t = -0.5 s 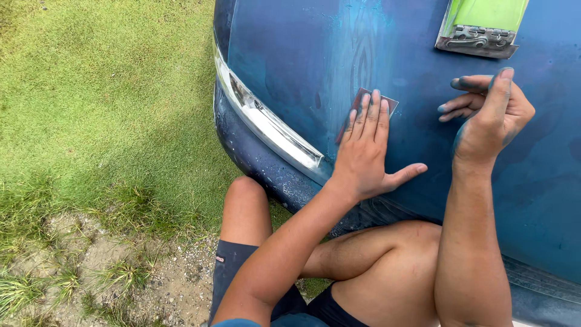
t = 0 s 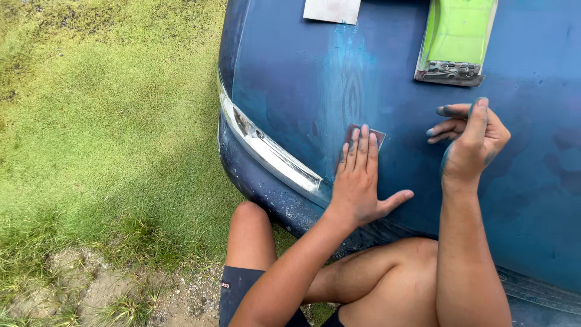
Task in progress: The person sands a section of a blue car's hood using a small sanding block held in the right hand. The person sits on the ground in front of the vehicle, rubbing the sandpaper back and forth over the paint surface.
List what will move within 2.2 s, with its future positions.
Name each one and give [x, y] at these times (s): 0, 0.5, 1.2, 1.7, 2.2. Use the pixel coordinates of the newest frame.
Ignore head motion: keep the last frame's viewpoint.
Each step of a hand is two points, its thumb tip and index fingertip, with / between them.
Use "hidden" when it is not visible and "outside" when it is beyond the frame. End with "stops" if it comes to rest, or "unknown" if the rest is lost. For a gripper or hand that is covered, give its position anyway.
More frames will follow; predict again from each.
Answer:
small dark sandpaper piece: [362, 145] [361, 120] [366, 159] [361, 163] [359, 162]
left hand: [412, 194]/[372, 134] [411, 166]/[371, 107] [398, 213]/[376, 150] [392, 215]/[371, 155] [397, 216]/[370, 154]
right hand: [482, 101]/[446, 113] [497, 100]/[457, 112] [503, 101]/[461, 112] [493, 101]/[457, 112] [497, 98]/[455, 110]

